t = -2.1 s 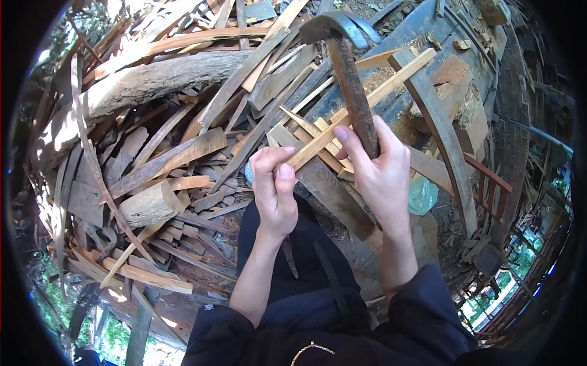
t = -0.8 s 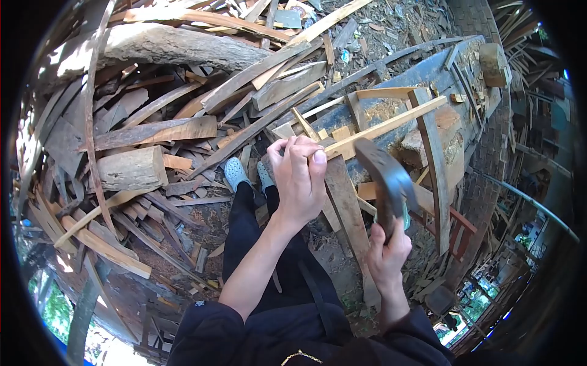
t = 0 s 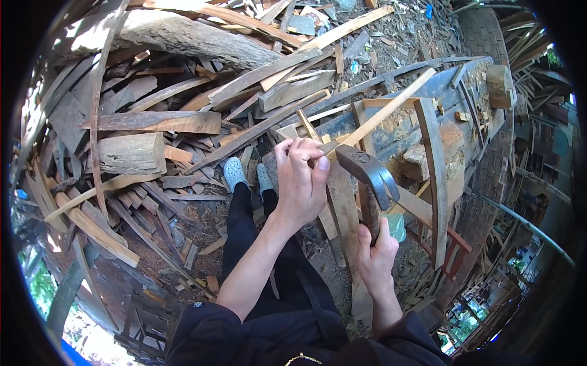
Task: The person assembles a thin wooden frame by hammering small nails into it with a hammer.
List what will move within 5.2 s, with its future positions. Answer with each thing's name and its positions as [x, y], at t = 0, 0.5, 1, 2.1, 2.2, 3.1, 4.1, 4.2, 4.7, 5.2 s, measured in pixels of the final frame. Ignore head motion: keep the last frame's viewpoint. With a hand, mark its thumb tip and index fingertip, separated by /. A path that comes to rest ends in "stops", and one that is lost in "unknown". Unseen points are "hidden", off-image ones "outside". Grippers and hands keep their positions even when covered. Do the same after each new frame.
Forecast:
claw hammer with wooden handle: [369, 197] [426, 175] [410, 107] [401, 102] [402, 103] [387, 202] [410, 217] [418, 238] [391, 213] [371, 201]
thin wooden frame: [371, 163] [369, 162] [367, 154] [359, 151] [360, 152] [372, 145] [372, 155] [373, 157] [373, 154] [377, 149]
right hand: [357, 225]/[366, 224] [385, 203]/[394, 208] [375, 145]/[388, 156] [368, 140]/[377, 149] [369, 142]/[378, 149] [372, 230]/[384, 223] [380, 244]/[387, 238] [380, 250]/[386, 241] [370, 234]/[379, 227] [363, 230]/[373, 229]

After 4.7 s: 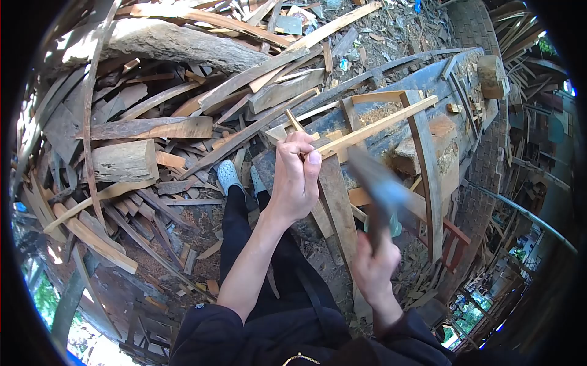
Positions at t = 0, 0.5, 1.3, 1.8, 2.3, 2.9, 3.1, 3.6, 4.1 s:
claw hammer with wooden handle: [380, 209] [359, 197] [375, 213] [363, 199] [373, 205] [415, 243] [367, 203] [395, 201] [395, 203]
left hand: [316, 155]/[307, 148] [312, 156]/[307, 147] [313, 161]/[305, 154] [312, 162]/[308, 151] [315, 166]/[311, 155] [318, 169]/[310, 159] [320, 169]/[313, 158] [322, 172]/[312, 158] [328, 180]/[309, 160]
right hand: [358, 230]/[368, 223] [352, 226]/[363, 226] [355, 237]/[366, 235] [356, 232]/[366, 229] [363, 235]/[372, 235] [369, 252]/[382, 247] [358, 236]/[368, 236] [378, 229]/[381, 232] [375, 225]/[378, 223]

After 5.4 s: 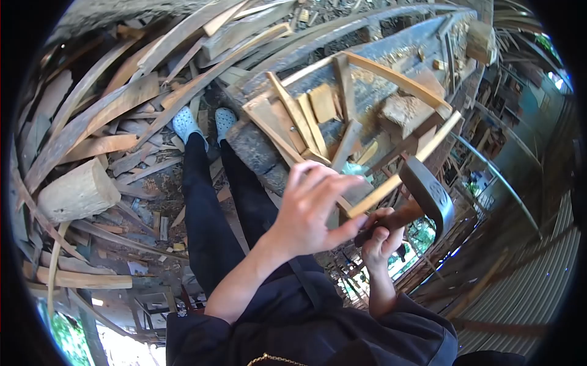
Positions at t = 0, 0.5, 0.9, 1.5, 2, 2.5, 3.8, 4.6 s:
claw hammer with wooden handle: [411, 210] [380, 230] [379, 223] [390, 216] [386, 209] [405, 202] [447, 158] [446, 160]
thin wooden frame: [353, 142] [385, 166] [386, 183] [382, 194] [382, 199] [386, 197] [376, 164] [378, 166]
left hand: [361, 215]/[359, 180] [360, 208]/[352, 196] [362, 207]/[355, 205] [352, 212]/[350, 189] [355, 225]/[353, 199] [356, 215]/[355, 204] [361, 214]/[359, 207] [361, 213]/[357, 200]
right hand: [381, 235]/[377, 213] [360, 234]/[374, 227] [369, 235]/[377, 229] [376, 239]/[379, 229] [371, 232]/[377, 230] [387, 230]/[379, 223] [393, 179]/[410, 176] [400, 177]/[413, 173]

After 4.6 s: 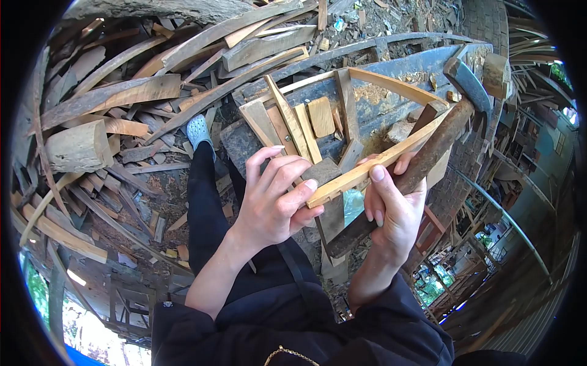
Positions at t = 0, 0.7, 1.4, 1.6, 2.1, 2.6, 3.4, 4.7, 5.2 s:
claw hammer with wooden handle: [437, 145] [440, 216] [375, 228] [376, 225] [409, 283] [362, 220] [365, 213] [449, 311] [394, 217]
thin wooden frame: [347, 146] [350, 165] [343, 181] [343, 181] [345, 173] [348, 166] [352, 160] [344, 165] [333, 150]
left hand: [327, 209]/[315, 183] [317, 200]/[309, 182] [333, 211]/[266, 160] [328, 225]/[293, 196] [346, 219]/[335, 200] stops
right hand: [377, 166]/[398, 165] [414, 244]/[403, 212] [356, 255]/[371, 240] [356, 254]/[367, 242] [376, 294]/[382, 260] [355, 250]/[365, 245] [360, 242]/[370, 239] [420, 315]/[414, 282] [366, 241]/[375, 226]

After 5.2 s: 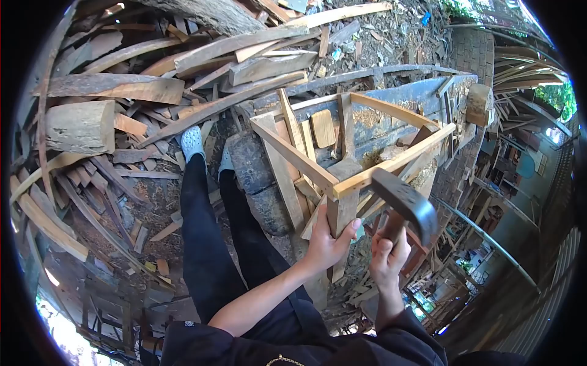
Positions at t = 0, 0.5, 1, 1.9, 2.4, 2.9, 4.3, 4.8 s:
claw hammer with wooden handle: [397, 218] [416, 232] [402, 240] [423, 279] [379, 218] [381, 217] [373, 217] [447, 290]
thin wooden frame: [347, 156] [338, 155] [338, 145] [353, 144] [365, 173] [367, 175] [369, 178] [362, 181]
left hand: [355, 218]/[342, 205] [356, 228]/[340, 216] [356, 225]/[347, 202] [333, 210]/[348, 187] [363, 219]/[346, 189] [363, 215]/[359, 210] [364, 212]/[360, 210] [362, 206]/[357, 201]
right hand: [375, 239]/[378, 228] [391, 246]/[383, 229] [382, 251]/[379, 236] [381, 279]/[389, 262] [370, 241]/[379, 240] [372, 242]/[383, 242] [361, 245]/[369, 241] [402, 286]/[406, 275]

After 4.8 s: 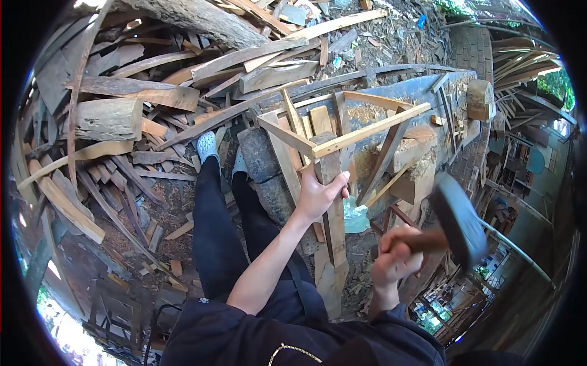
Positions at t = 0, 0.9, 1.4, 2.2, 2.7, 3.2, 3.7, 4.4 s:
claw hammer with wooden handle: [433, 240] [371, 197] [378, 218] [385, 230] [398, 235] [375, 229] [409, 217] [401, 153]
thin wooden frame: [342, 146] [329, 135] [325, 138] [325, 138] [326, 138] [327, 139] [333, 133] [347, 141]
left hand: [346, 172]/[342, 168] [347, 178]/[343, 168] [347, 184]/[339, 168] [347, 183]/[342, 172] [348, 184]/[336, 169] [349, 186]/[340, 173] [342, 180]/[335, 169] [328, 164]/[335, 165]
right hand: [384, 234]/[389, 227] [352, 208]/[358, 208] [354, 222]/[356, 222] [364, 239]/[366, 232] [372, 242]/[370, 228] [348, 231]/[352, 235] [379, 212]/[380, 218] [382, 149]/[392, 152]

